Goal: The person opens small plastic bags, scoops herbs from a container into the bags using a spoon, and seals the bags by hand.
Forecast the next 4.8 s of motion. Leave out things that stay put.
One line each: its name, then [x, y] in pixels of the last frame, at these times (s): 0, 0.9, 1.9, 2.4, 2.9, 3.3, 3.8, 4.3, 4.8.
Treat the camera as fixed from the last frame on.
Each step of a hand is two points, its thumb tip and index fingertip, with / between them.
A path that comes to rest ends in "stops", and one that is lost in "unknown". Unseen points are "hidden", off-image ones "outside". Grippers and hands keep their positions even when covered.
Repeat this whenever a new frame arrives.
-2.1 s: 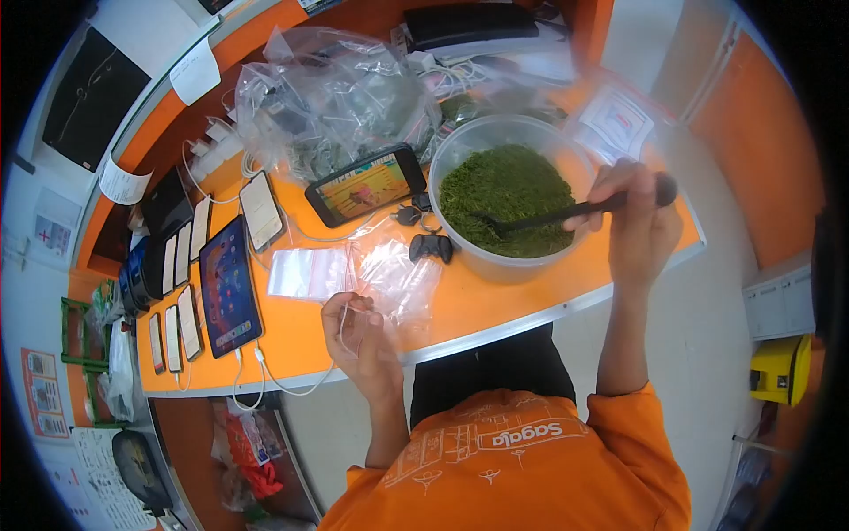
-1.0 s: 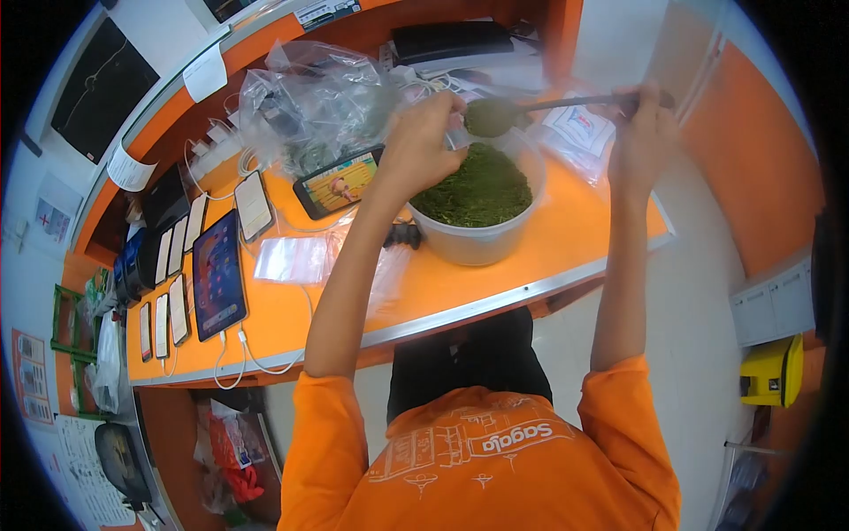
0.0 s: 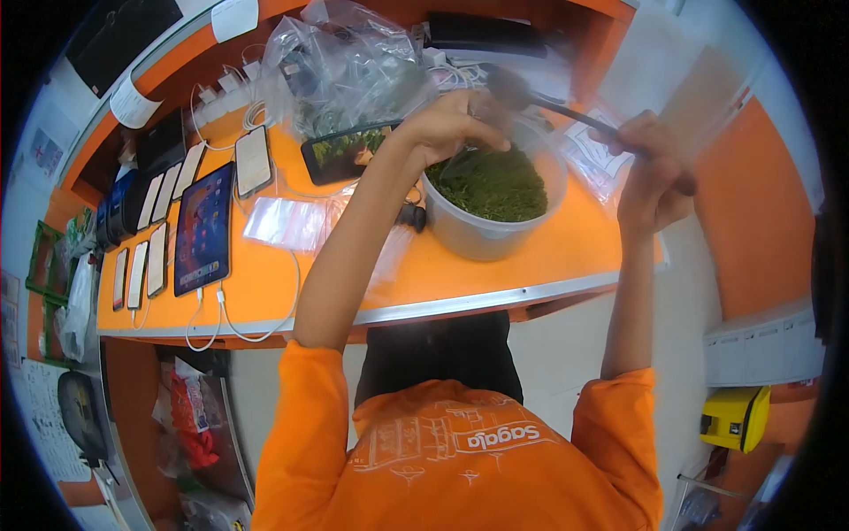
long black spoon: [584, 119] [523, 158] stops
small clear zip bag: [467, 149] [494, 159] [487, 136] [489, 149] [484, 119] [483, 137] [484, 146] stops
left hand: [498, 147]/[513, 117] [506, 163]/[532, 124] [480, 115]/[475, 103] [483, 126]/[492, 103] [467, 94]/[464, 87] [475, 97]/[477, 104] [485, 121]/[483, 116] [472, 126]/[466, 124] [472, 126]/[476, 119]
right hand: [668, 168]/[621, 130] [509, 150]/[508, 128] [537, 119]/[538, 115] [506, 135]/[513, 131] [527, 159]/[524, 149] [521, 120]/[534, 128] [510, 119]/[529, 131] [532, 151]/[539, 136] [519, 159]/[525, 149]

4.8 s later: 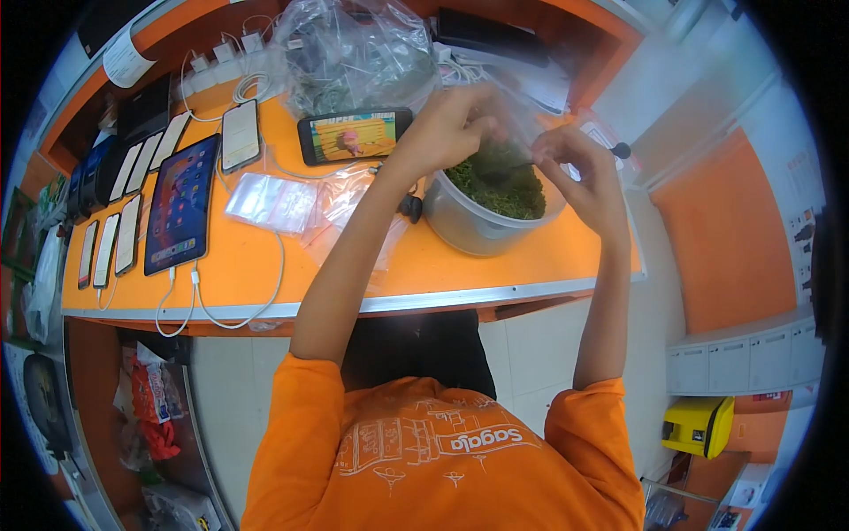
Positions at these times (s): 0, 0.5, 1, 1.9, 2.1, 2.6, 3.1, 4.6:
left hand: [491, 122]/[496, 116] [481, 114]/[485, 103] [495, 106]/[491, 102] [509, 104]/[506, 98] [512, 104]/[508, 98] [521, 117]/[515, 107] [524, 111]/[517, 104] [306, 196]/[304, 187]
right hand: [536, 161]/[542, 152] [540, 167]/[544, 169] [539, 145]/[542, 149] [534, 135]/[539, 140] [536, 131]/[542, 137] [528, 130]/[540, 134] [539, 133]/[545, 136] [427, 236]/[433, 206]

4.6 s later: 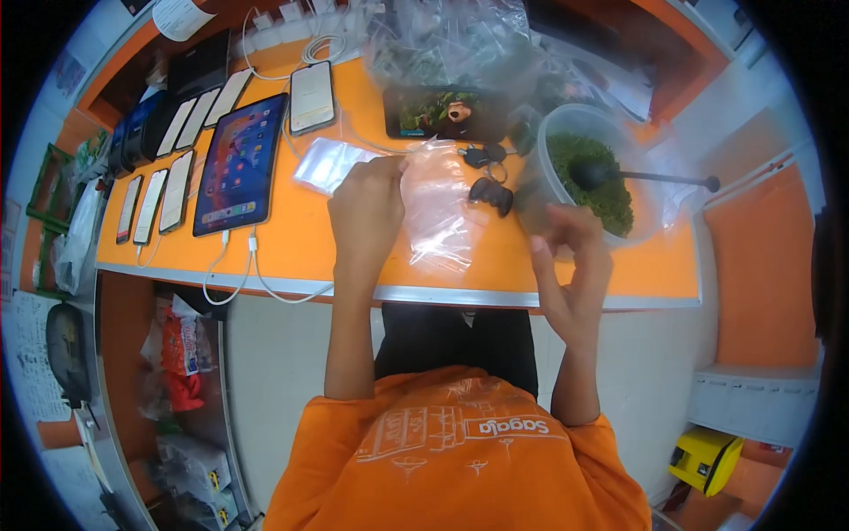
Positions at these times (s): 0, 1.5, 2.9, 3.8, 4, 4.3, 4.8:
small clear zip bag: [414, 179] [425, 308] [442, 301] [315, 109] [337, 125] hidden hidden
small clear zip bag: hidden hidden hidden hidden hidden [434, 227] [454, 324]
left hand: [397, 173]/[394, 162] [419, 337]/[420, 325] [447, 285]/[430, 278] [336, 143]/[338, 133] [349, 159]/[350, 135] [422, 225]/[420, 214] [413, 284]/[424, 280]
right hand: [538, 242]/[551, 213] [422, 357]/[440, 344] [457, 321]/[471, 321] [459, 310]/[470, 298] [467, 309]/[477, 295] [471, 299]/[480, 285] [465, 298]/[476, 254]

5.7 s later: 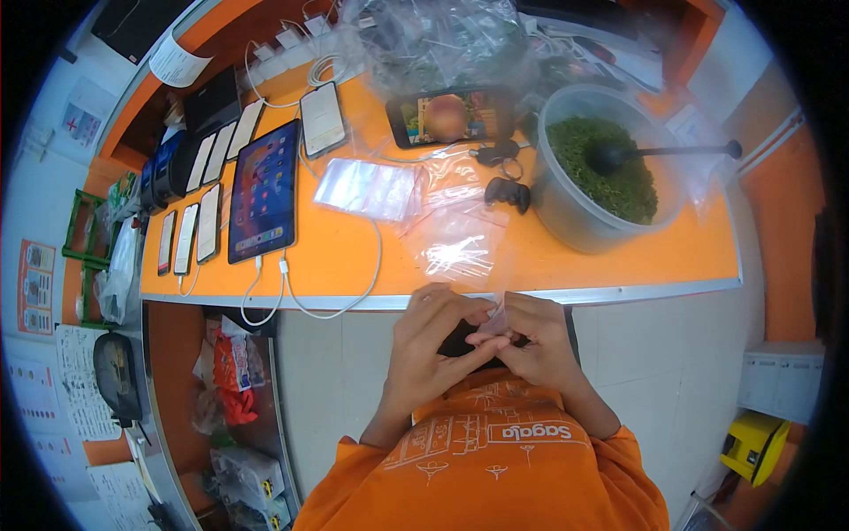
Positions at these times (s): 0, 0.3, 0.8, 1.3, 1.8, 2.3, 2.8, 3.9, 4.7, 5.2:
long black spoon: [659, 151] [659, 151] [659, 151] [659, 151] [659, 151] [659, 151] [659, 151] [659, 151] [721, 202] [703, 208]
small clear zip bag: [492, 319] [491, 317] [476, 318] [466, 315] [471, 300] [474, 308] [488, 318] [503, 275] [523, 261] [500, 230]
left hand: [497, 339]/[484, 311] [487, 331]/[485, 320] [478, 340]/[476, 338] [450, 309]/[436, 322] [452, 275]/[451, 254] [450, 293]/[456, 284] [484, 313]/[483, 330] [540, 271]/[521, 229] [548, 258]/[543, 226] [527, 240]/[512, 208]
right hand: [479, 342]/[484, 331] [486, 347]/[495, 337] [483, 351]/[490, 340] [489, 326]/[503, 326] [489, 324]/[504, 329] [489, 286]/[507, 287] [497, 288]/[516, 298] [729, 197]/[736, 190] [773, 197]/[761, 172] [757, 201]/[742, 178]

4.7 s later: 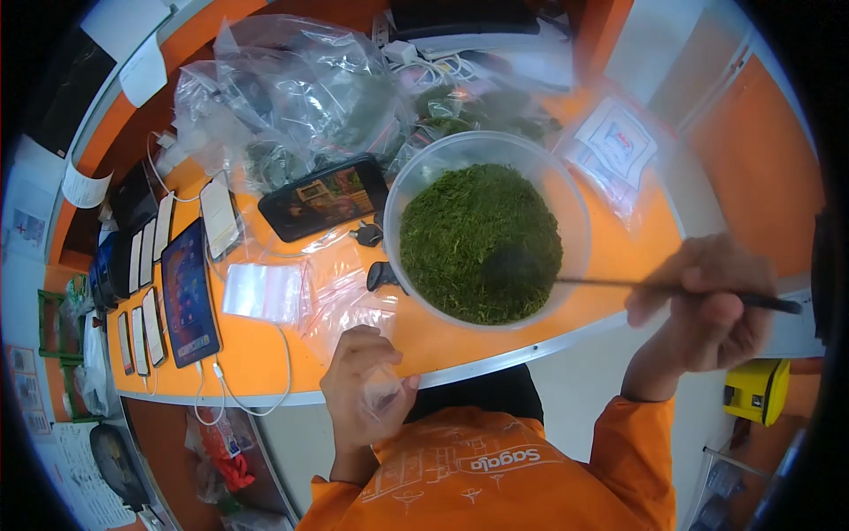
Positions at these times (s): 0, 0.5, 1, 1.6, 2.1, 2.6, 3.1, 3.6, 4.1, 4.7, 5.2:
long black spoon: [630, 284] [595, 298] [567, 285] [563, 343] [572, 271] [592, 312] [584, 256] [569, 232] [590, 211] [616, 152] [618, 145]
small clear zip bag: [379, 389] [357, 355] [356, 356] [359, 355] [358, 359] [352, 342] [347, 341] [336, 350] [343, 334] [488, 180] [500, 188]
left hand: [414, 371]/[393, 352] [393, 352]/[366, 329] [390, 347]/[366, 327] [391, 346]/[369, 316] [386, 348]/[368, 327] [379, 342]/[355, 322] [374, 331]/[341, 306] [362, 335]/[329, 310] [377, 313]/[345, 281] [476, 193]/[483, 145] [492, 224]/[503, 156]
right hand: [706, 322]/[693, 269] [670, 336]/[654, 285] [637, 310]/[616, 281] [595, 357]/[613, 347] [678, 292]/[641, 277] [691, 329]/[638, 293] [646, 269]/[608, 242] [628, 175]/[606, 200] [647, 179]/[629, 195] [693, 145]/[684, 157] [697, 119]/[669, 132]

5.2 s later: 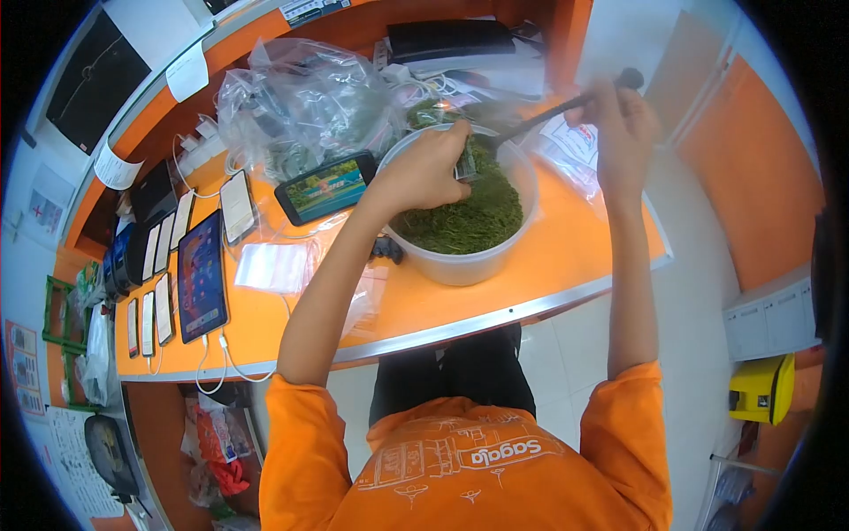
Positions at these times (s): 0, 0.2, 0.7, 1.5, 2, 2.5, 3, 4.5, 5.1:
long black spoon: [547, 115] [536, 111] [544, 112] [600, 107] [535, 172] [508, 186] stops
small clear zip bag: [463, 162] [459, 163] [437, 183] [432, 179] [426, 172] [459, 167] [473, 172] [448, 158] [445, 177]
left hand: [458, 189]/[464, 138] [470, 195]/[476, 142] [466, 183]/[476, 146] [442, 166]/[471, 120] [425, 162]/[460, 112] [459, 184]/[493, 134] [462, 190]/[449, 170] [430, 148]/[419, 145] [439, 155]/[426, 143]
right hand: [597, 78]/[582, 95] [582, 68]/[565, 83] [609, 110]/[577, 99] [694, 126]/[656, 116] [605, 124]/[603, 123] [488, 151]/[477, 144] [502, 148]/[498, 140] [492, 185]/[485, 179] [444, 154]/[455, 145]

